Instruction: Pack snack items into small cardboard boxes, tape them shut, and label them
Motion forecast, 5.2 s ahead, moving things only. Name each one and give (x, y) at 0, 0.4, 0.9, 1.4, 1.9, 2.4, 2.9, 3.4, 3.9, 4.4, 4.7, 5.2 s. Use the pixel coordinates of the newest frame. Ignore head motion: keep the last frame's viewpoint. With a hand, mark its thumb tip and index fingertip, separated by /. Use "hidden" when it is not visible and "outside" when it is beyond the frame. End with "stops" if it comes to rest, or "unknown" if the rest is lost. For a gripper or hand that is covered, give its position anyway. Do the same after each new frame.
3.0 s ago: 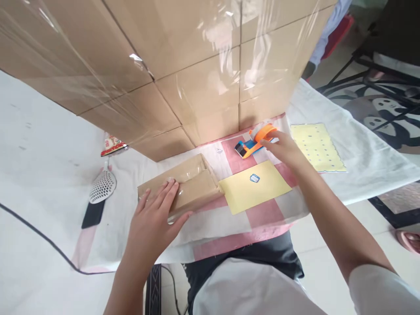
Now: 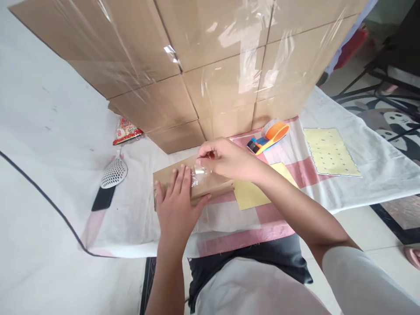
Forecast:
small blue-edged white label: (265, 177) (265, 177) (265, 177) (265, 177) (262, 177) (262, 181) (257, 194) (262, 198) (262, 197) (269, 181) stops
small blue-edged white label: hidden hidden hidden hidden hidden hidden hidden hidden (270, 201) (264, 206) (268, 206) (243, 166)
strip of clear tape: (199, 171) (190, 174) (197, 173) (197, 173) (197, 173) (197, 173) (197, 173) (197, 173) (197, 173) (197, 173) (197, 173) hidden
left hand: (207, 192)/(188, 166) (206, 192)/(199, 173) (206, 189)/(198, 169) (268, 206)/(267, 188) (267, 206)/(263, 184) (262, 197)/(258, 185) (255, 195)/(254, 187) (262, 201)/(270, 202) (263, 204)/(269, 216) (255, 205)/(261, 219) (256, 211)/(260, 224) (239, 201)/(232, 191)
right hand: (199, 161)/(204, 169) (199, 162)/(199, 167) (230, 143)/(232, 129) (278, 180)/(272, 173) (268, 175)/(267, 180) (270, 173)/(271, 183) (268, 191)/(271, 197) (268, 188)/(271, 195) (269, 185)/(272, 193) (282, 184)/(271, 184) (271, 200)/(282, 215) (244, 167)/(245, 173)

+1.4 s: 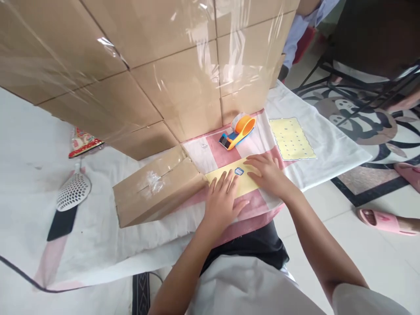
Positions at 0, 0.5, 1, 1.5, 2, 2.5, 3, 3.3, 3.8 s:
small blue-edged white label: (239, 171) (237, 170) (235, 174) (231, 188) (236, 191) (236, 190) (243, 174) stops
small blue-edged white label: hidden hidden hidden hidden hidden (241, 194) (236, 199) (239, 199) (214, 163)
left hand: (241, 198)/(238, 181) (242, 198)/(238, 178) (235, 191)/(230, 179) (228, 190)/(225, 182) (234, 194)/(240, 195) (235, 198)/(239, 209) (228, 200)/(232, 213) (229, 206)/(232, 218) (211, 200)/(203, 190)
right hand: (249, 172)/(243, 166) (240, 169)/(241, 173) (238, 166)/(241, 176) (238, 185)/(241, 190) (238, 182)/(241, 188) (240, 178)/(243, 186) (252, 175)/(243, 177) (240, 193)/(251, 205) (214, 164)/(215, 170)

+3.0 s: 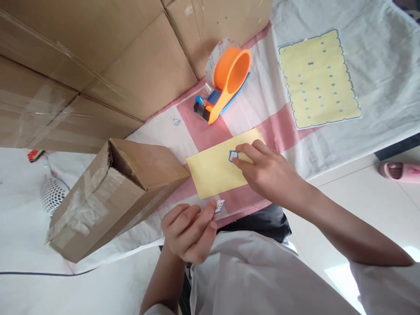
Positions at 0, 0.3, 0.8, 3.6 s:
small cardboard box: (115, 197) (115, 197) (115, 197) outside
small blue-edged white label: (219, 207) (221, 211) (177, 161) hidden
left hand: (208, 208)/(211, 234) (208, 219)/(210, 240) (182, 215)/(165, 208) unknown
right hand: (244, 165)/(232, 166) (221, 206)/(238, 221) (177, 162)/(182, 170) outside

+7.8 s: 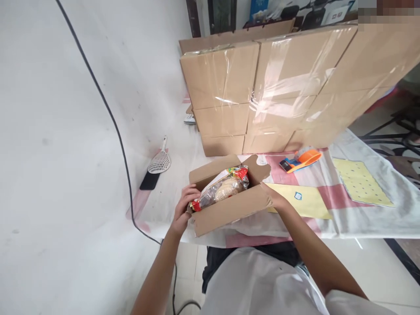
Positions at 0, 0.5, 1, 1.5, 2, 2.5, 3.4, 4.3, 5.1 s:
small cardboard box: (230, 194) (231, 184) (233, 182) (239, 183) (243, 181) (253, 187) (255, 179) hidden (250, 171)
clear snack packet with red trim: (221, 188) (236, 181) (232, 179) (236, 187) (237, 183) (244, 189) (247, 183) hidden hidden
left hand: (188, 213)/(195, 195) (232, 191)/(243, 181) (250, 186)/(253, 178) (220, 192)/(224, 192) (209, 193)/(191, 173) (220, 201)/(217, 183) (230, 211)/(223, 192) unknown
right hand: (246, 205)/(241, 183) (247, 202)/(252, 201) (248, 203)/(255, 178) (263, 205)/(261, 179) (264, 202)/(265, 175) (270, 194)/(268, 170) (262, 153)/(262, 162) (301, 163)/(302, 163) (310, 157)/(302, 166)

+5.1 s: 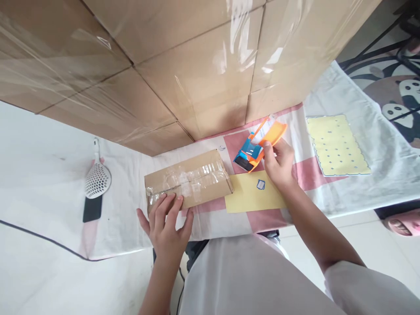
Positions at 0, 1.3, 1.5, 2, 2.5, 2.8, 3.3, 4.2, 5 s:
small cardboard box: (188, 182) (177, 185) stops
orange and blue tape dispenser: (260, 144) (273, 168) (275, 165) (272, 169) (279, 164) (275, 165) (285, 178) (268, 141) (268, 141)
strip of clear tape: hidden hidden hidden hidden hidden (260, 203) (263, 203) (231, 205) (183, 183)
left hand: (189, 208)/(183, 196) (267, 197)/(251, 185) (265, 197)/(255, 199) (263, 198)/(257, 203) (272, 211)/(263, 217) (261, 207)/(253, 215) (263, 201)/(258, 208) (230, 212)/(229, 207) (192, 199)/(177, 174)
right hand: (267, 140)/(261, 151) (275, 171)/(278, 178) (276, 168)/(278, 176) (276, 162)/(279, 175) (292, 142)/(286, 162) (284, 144)/(283, 163) (292, 152)/(283, 170) (248, 186)/(250, 200) (184, 166)/(192, 178)

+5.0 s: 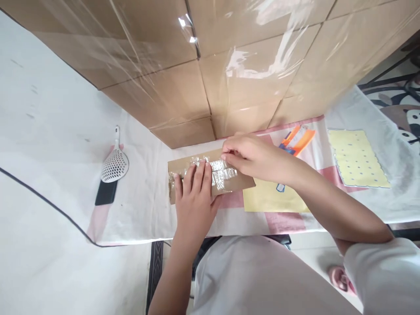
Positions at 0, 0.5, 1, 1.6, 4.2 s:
strip of clear tape: (224, 171) (227, 186) (215, 175) (218, 166) hidden
left hand: (219, 190)/(211, 164) (216, 187)/(211, 169) (218, 188)/(209, 170) (219, 188)/(218, 173) (218, 185)/(218, 175)
right hand: (225, 155)/(234, 166) (217, 175)/(238, 195) (217, 159)/(226, 167) (219, 151)/(225, 126) (398, 180)/(391, 169)

